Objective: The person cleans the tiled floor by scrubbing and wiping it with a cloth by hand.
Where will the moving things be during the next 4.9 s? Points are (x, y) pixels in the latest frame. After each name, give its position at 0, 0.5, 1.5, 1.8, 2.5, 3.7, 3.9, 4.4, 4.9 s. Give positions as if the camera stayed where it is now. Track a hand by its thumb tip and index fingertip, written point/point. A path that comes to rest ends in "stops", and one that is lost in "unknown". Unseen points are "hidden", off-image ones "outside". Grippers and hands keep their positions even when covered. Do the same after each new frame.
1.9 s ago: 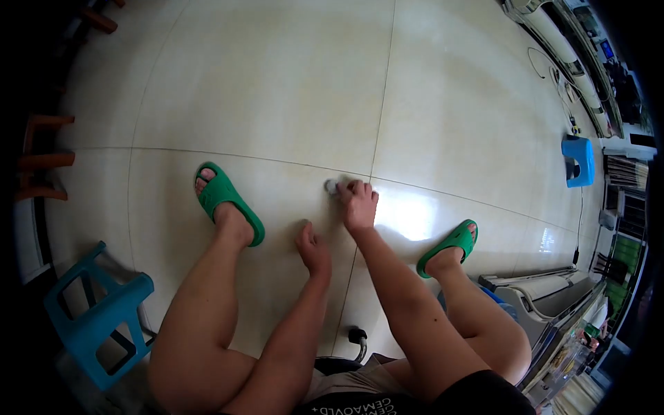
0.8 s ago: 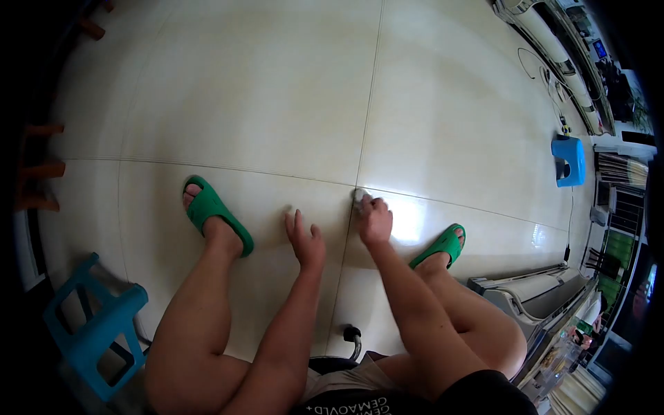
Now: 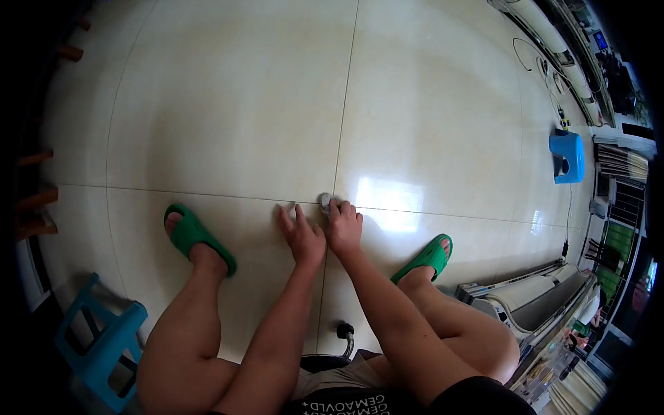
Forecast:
gray cleaning cloth: (326, 203) (327, 182) (328, 168) (335, 118) (324, 202) (326, 199) (325, 218) (342, 258) (352, 249)
left hand: (314, 226)/(296, 207) (316, 215)/(298, 195) (312, 217)/(296, 191) (314, 221)/(297, 189) (306, 214)/(297, 193) (307, 213)/(299, 195) (310, 223)/(303, 207) (329, 246)/(339, 236) (341, 252)/(342, 242)
right hand: (331, 221)/(333, 201) (331, 202)/(334, 179) (337, 185)/(337, 166) (343, 134)/(342, 117) (332, 218)/(332, 200) (332, 216)/(332, 196) (332, 233)/(332, 214) (352, 255)/(337, 243) (362, 247)/(363, 234)

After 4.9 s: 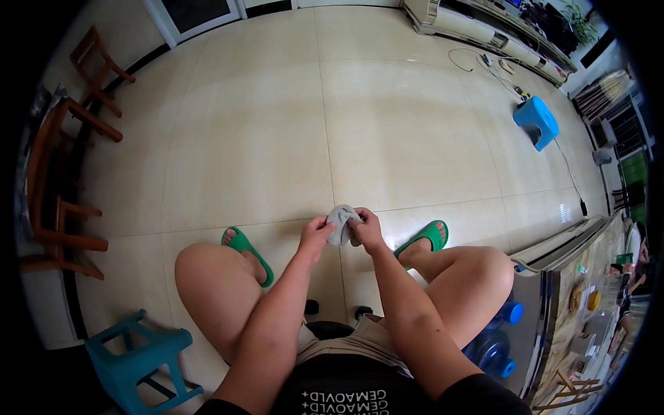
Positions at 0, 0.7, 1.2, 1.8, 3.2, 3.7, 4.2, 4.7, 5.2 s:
gray cleaning cloth: (342, 224) (319, 238) (324, 229) (369, 173) (324, 136) (323, 155) (328, 143) (332, 141) (325, 142)
left hand: (334, 224)/(334, 221) (311, 236)/(311, 230) (319, 225)/(317, 219) (317, 194)/(312, 191) (310, 169)/(305, 155) (313, 164)/(307, 152) stops
right hand: (348, 221)/(349, 214) (323, 234)/(325, 218) (324, 230)/(328, 223) (370, 182)/(374, 171) (328, 141)/(329, 136) (326, 160)/(327, 154) (327, 140)/(330, 140) (333, 141)/(336, 139) (327, 140)/(330, 142)

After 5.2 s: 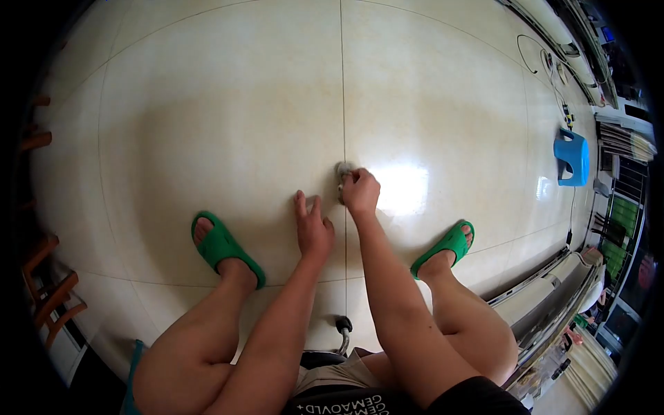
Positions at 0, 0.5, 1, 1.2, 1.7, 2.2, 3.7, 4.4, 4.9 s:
gray cleaning cloth: (344, 176) (341, 189) (340, 194) (341, 171) (337, 106) (340, 228) (341, 186) (343, 213) (342, 235)
left hand: (324, 220)/(318, 199) (320, 213)/(312, 190) (312, 194)/(301, 168) (312, 189)/(299, 163) (317, 189)/(303, 162) (306, 191)/(302, 169) (307, 202)/(306, 180) (312, 220)/(311, 198) (317, 224)/(315, 202)
right hand: (349, 176)/(352, 175) (346, 184)/(351, 184) (344, 190)/(348, 190) (345, 166)/(348, 166) (342, 98)/(346, 101) (346, 224)/(351, 224) (346, 181)/(350, 182) (348, 208)/(352, 209) (349, 230)/(352, 230)

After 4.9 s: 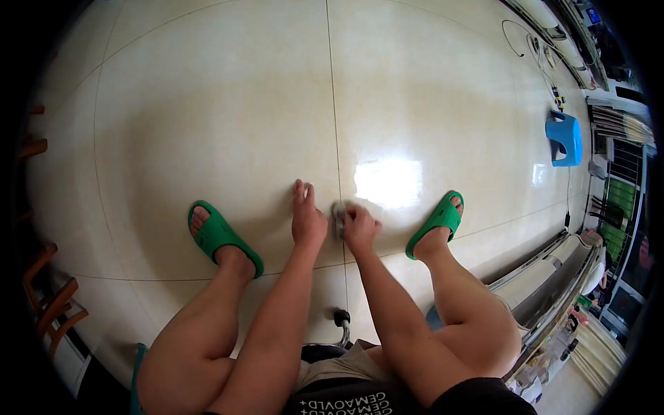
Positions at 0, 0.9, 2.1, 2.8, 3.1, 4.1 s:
gray cleaning cloth: (338, 219) (345, 175) (365, 162) (384, 198) (383, 180) (376, 107)
left hand: (312, 208)/(309, 186) (329, 176)/(322, 168) (331, 174)/(332, 174) (331, 189)/(319, 167) (325, 186)/(312, 163) (339, 181)/(316, 157)
right hand: (345, 214)/(348, 214) (353, 171)/(346, 161) (364, 173)/(369, 164) (373, 214)/(385, 196) unknown

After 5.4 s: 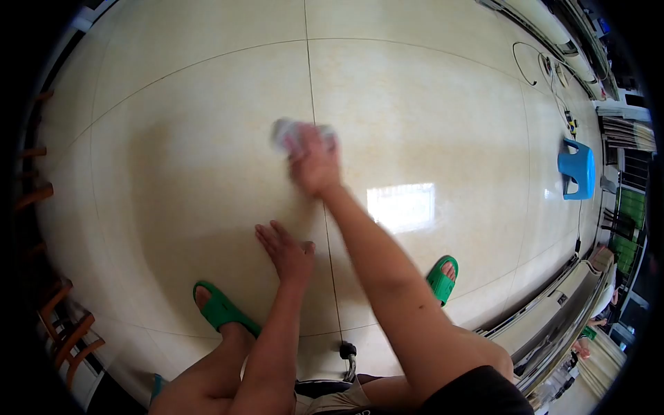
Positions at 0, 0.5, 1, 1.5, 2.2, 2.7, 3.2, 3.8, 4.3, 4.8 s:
gray cleaning cloth: (300, 136) (356, 133) (437, 177) (339, 266) (334, 292) (330, 314) (298, 307) (284, 246) (282, 177) (291, 141)
left hand: (309, 244)/(272, 223) (308, 245)/(273, 223) (305, 246)/(273, 223) (325, 254)/(302, 235) (333, 317)/(322, 294) (337, 343)/(327, 318) (300, 313)/(287, 290) (287, 252)/(276, 235) (288, 206)/(279, 192) (316, 183)/(303, 166)
right hand: (293, 159)/(289, 136) (341, 157)/(349, 131) (422, 191)/(433, 172) (324, 287)/(320, 269) (347, 294)/(338, 275) (340, 321)/(329, 300) (300, 319)/(297, 303) (286, 255)/(286, 239) (296, 192)/(286, 173) unknown

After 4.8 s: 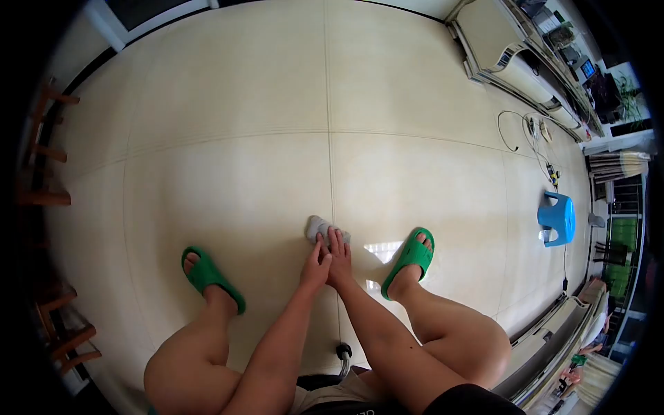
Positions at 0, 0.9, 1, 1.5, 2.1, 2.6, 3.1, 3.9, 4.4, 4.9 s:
gray cleaning cloth: (314, 223) (324, 180) (323, 175) (382, 133) (330, 147) (331, 153) (341, 163) (332, 176) (329, 178) (329, 187)
left hand: (330, 255)/(319, 240) (313, 205)/(292, 171) (311, 208)/(292, 172) (310, 209)/(293, 171) (308, 206)/(292, 171) (297, 187)/(292, 171) (306, 207)/(290, 170) (308, 208)/(291, 169) (308, 204)/(292, 170) (305, 200)/(292, 169)

